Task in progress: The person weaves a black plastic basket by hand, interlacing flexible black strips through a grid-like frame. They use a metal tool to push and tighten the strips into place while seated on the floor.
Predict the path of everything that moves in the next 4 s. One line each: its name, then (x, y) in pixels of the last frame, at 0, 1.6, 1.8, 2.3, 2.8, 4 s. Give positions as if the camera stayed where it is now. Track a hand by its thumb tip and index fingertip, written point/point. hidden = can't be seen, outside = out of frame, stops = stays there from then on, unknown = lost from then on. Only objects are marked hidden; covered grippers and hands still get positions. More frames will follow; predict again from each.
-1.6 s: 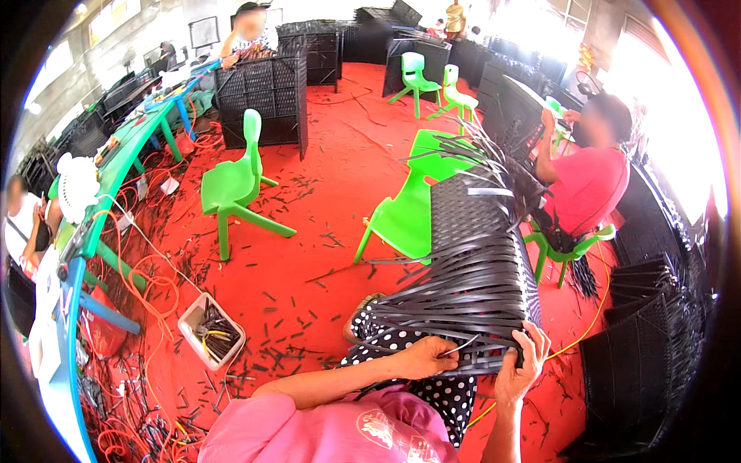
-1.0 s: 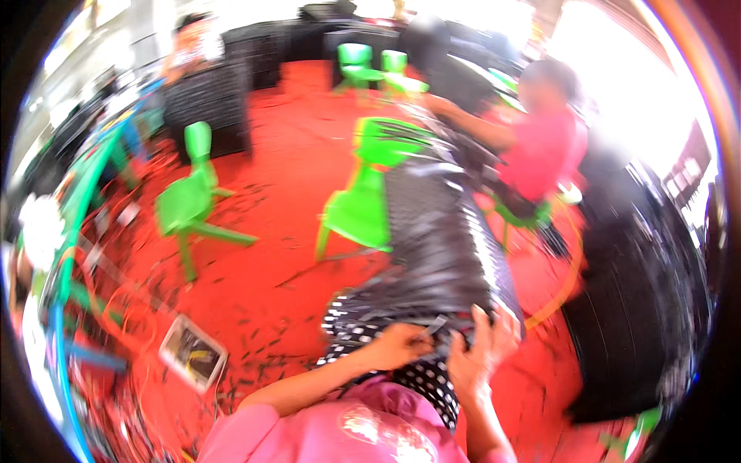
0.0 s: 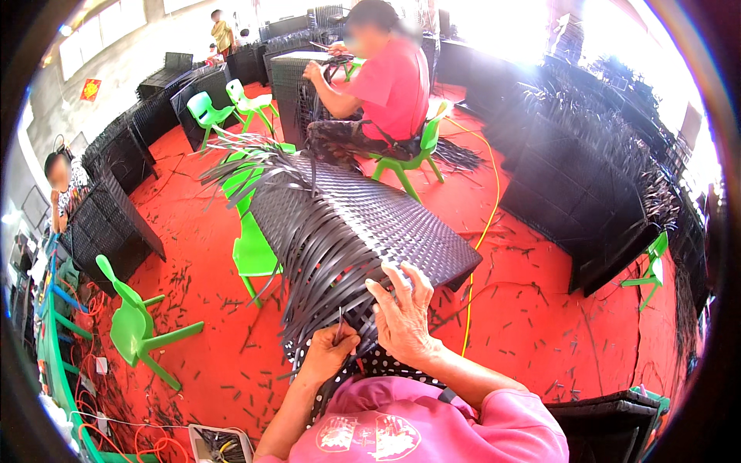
black woven plastic basket: (353, 231) (336, 263) (336, 263) (337, 269) (342, 270) (325, 271)
metal weaving tool: (339, 324) (326, 409) (340, 408) (333, 334) (337, 331) (329, 327)
black plastic strip: hidden (391, 339) (398, 338) (395, 319) (402, 287) (329, 373)
left hand: (358, 338)/(358, 341) (333, 411)/(336, 410) (343, 409)/(347, 407) (345, 348)/(356, 339) (347, 344)/(357, 335) (353, 338)/(351, 314)
right hand: (382, 312)/(372, 285) (362, 397)/(348, 391) (368, 401)/(359, 396) (382, 331)/(371, 324) (380, 308)/(374, 296) (351, 303)/(342, 299)

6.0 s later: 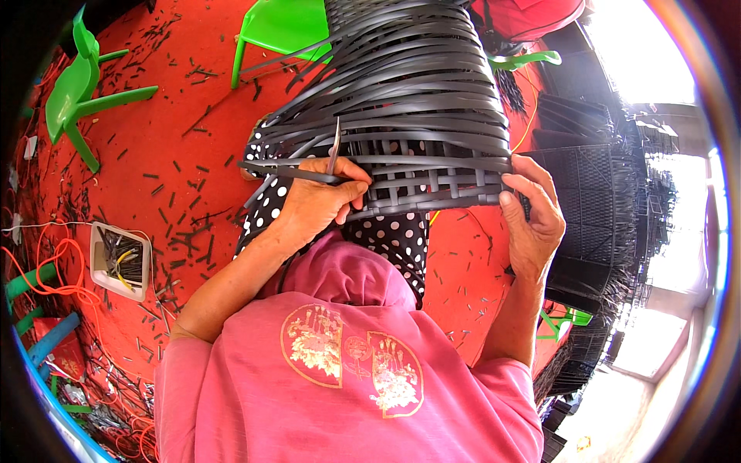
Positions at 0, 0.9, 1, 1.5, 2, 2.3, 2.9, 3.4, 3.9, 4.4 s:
metal weaving tool: (335, 148) (299, 163) (298, 161) (267, 145) (267, 145) (266, 147) (258, 146) (278, 175) (395, 202) (392, 243)
black plastic strip: (303, 174) (303, 194) (303, 192) (317, 164) (315, 163) (315, 164) (311, 157) (317, 180) (325, 182) (325, 182)
black plastic strip: hidden hidden hidden hidden hidden hidden hidden hidden (444, 206) (437, 236)
left hand: (366, 185)/(367, 185) (349, 188)/(351, 181) (346, 186)/(348, 180) (318, 161)/(318, 172) (319, 159)/(314, 174) (318, 159)/(313, 173) (298, 150)/(304, 177) (333, 223)/(354, 204) (402, 217)/(397, 210) (410, 253)/(417, 238)

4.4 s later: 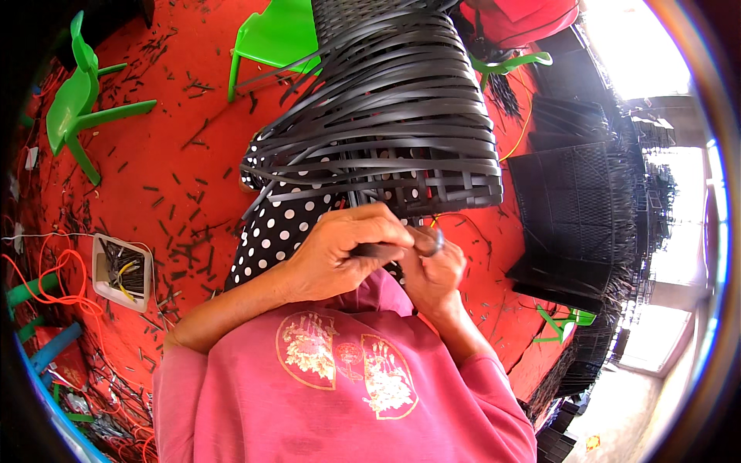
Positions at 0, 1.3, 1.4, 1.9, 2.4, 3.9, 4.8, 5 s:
metal weaving tool: (382, 249) (384, 169) (387, 169) (387, 166) (399, 166) (259, 214) (253, 205) (253, 246)
black plastic strip: (318, 191) hidden hidden hidden hidden (310, 217) (310, 213) hidden
black plastic strip: (426, 241) (355, 232) (355, 233) (351, 230) (349, 231) (326, 229) (326, 229) (301, 238)
left hand: (400, 258)/(406, 243) (397, 195)/(405, 184) (398, 194)/(407, 184) (402, 193)/(406, 196) (398, 195)/(398, 191) (264, 231)/(263, 239) (269, 215)/(265, 231) (275, 258)/(266, 255)
right hand: (397, 240)/(401, 226) (328, 245)/(325, 256) (327, 245)/(324, 257) (325, 238)/(318, 250) (327, 236)/(324, 247) (361, 256)/(361, 247) (403, 224)/(405, 198) (396, 247)/(397, 220)

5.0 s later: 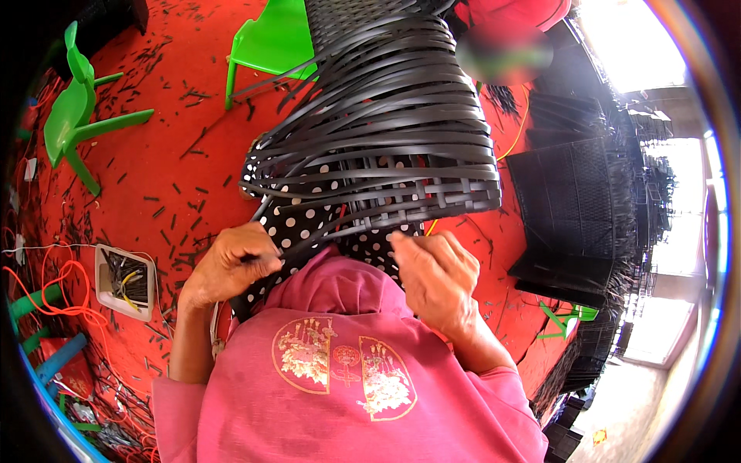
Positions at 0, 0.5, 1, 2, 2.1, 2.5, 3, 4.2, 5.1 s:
black woven plastic basket: (403, 104) (403, 104) (397, 103) (398, 105) (395, 103) (392, 109) (392, 112) stops
metal weaving tool: (257, 257) (308, 292) (334, 203) (384, 184) (364, 175) (310, 250) (342, 185) (343, 190) (348, 165)
black plastic strip: (303, 247) (349, 305) (419, 221) (424, 233) (404, 211) (348, 238) (385, 216) stops
left hand: (279, 267)/(270, 265) (307, 297)/(310, 290) (358, 216)/(367, 208) (395, 205)/(397, 210) (381, 200)/(382, 207) (337, 265)/(339, 264) (361, 207)/(357, 215) (355, 211)/(359, 211) (359, 204)/(348, 209)
right hand: (397, 253)/(398, 228) (374, 315)/(375, 302) (436, 241)/(428, 213) (438, 216)/(420, 199) (437, 214)/(425, 193) (378, 250)/(365, 238) (415, 231)/(405, 219) (412, 221)/(399, 206) (399, 218)/(395, 210)

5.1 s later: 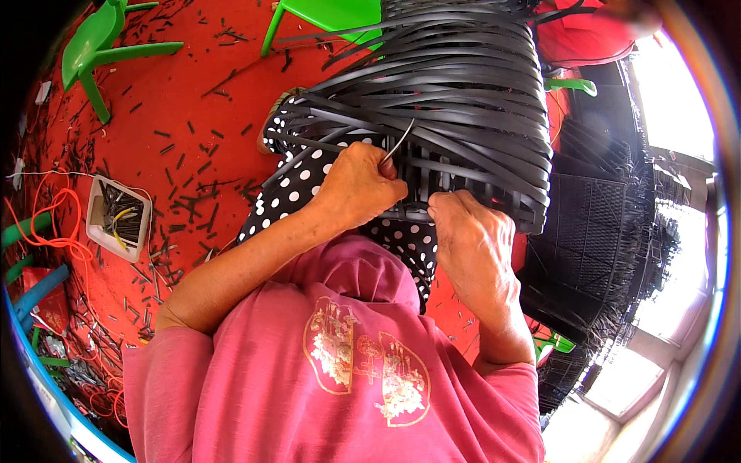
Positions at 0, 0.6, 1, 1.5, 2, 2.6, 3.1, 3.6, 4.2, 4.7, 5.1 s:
black woven plastic basket: (461, 110) (460, 112) (466, 99) (471, 59) (472, 63) (475, 103) (466, 105) (466, 108) stops
metal weaving tool: (396, 145) (398, 150) (397, 169) (389, 187) (398, 181) (254, 171) (369, 211) (370, 200) (357, 182) (362, 182) (370, 186)
black plastic strip: (415, 208) (410, 193) hidden hidden hidden (319, 196) hidden hidden hidden hidden hidden
left hand: (398, 190)/(384, 192) (405, 188)/(397, 190) (395, 204)/(399, 201) (387, 229)/(407, 197) (400, 206)/(399, 213) (261, 202)/(256, 211) (357, 202)/(371, 186) (361, 207)/(350, 205) (359, 197)/(354, 201) stops
right hand: (441, 217)/(439, 207) (428, 202)/(425, 198) (430, 223)/(429, 213) (411, 217)/(416, 214) (412, 210)/(416, 204) (513, 229)/(520, 220) (461, 233)/(488, 207) (459, 226)/(477, 211) (526, 235)/(542, 225) (494, 248)/(502, 243) (475, 241)/(481, 233)

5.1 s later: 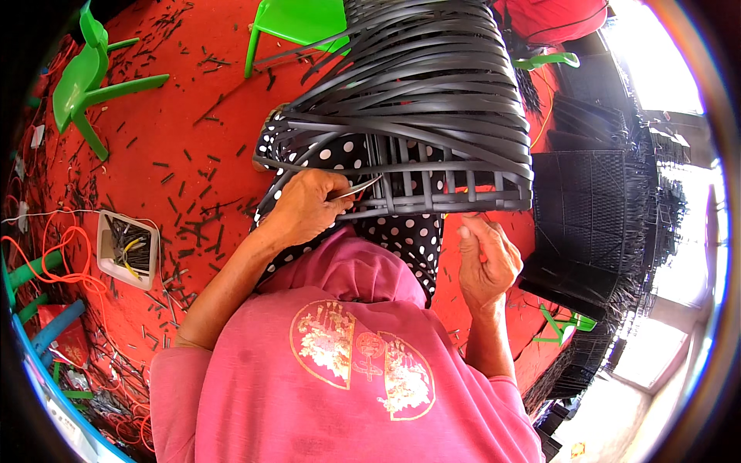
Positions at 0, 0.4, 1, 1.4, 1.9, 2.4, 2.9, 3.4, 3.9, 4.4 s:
black woven plastic basket: (438, 101) (438, 101) (438, 101) (438, 97) (437, 93) (436, 87) (442, 91) (457, 92) (447, 95) (439, 96)
metal weaving tool: (358, 188) (357, 188) (356, 188) (345, 187) (342, 188) (343, 185) (336, 185) (332, 185) (333, 189) (346, 184)
right hand: (465, 226)/(469, 217) (442, 226)/(442, 217) (424, 231)/(424, 219) (417, 233)/(415, 210) (417, 236)/(412, 205) (410, 231)/(410, 188) (404, 234)/(413, 186) (454, 232)/(468, 206) (480, 219)/(488, 197) (459, 216)/(459, 192)

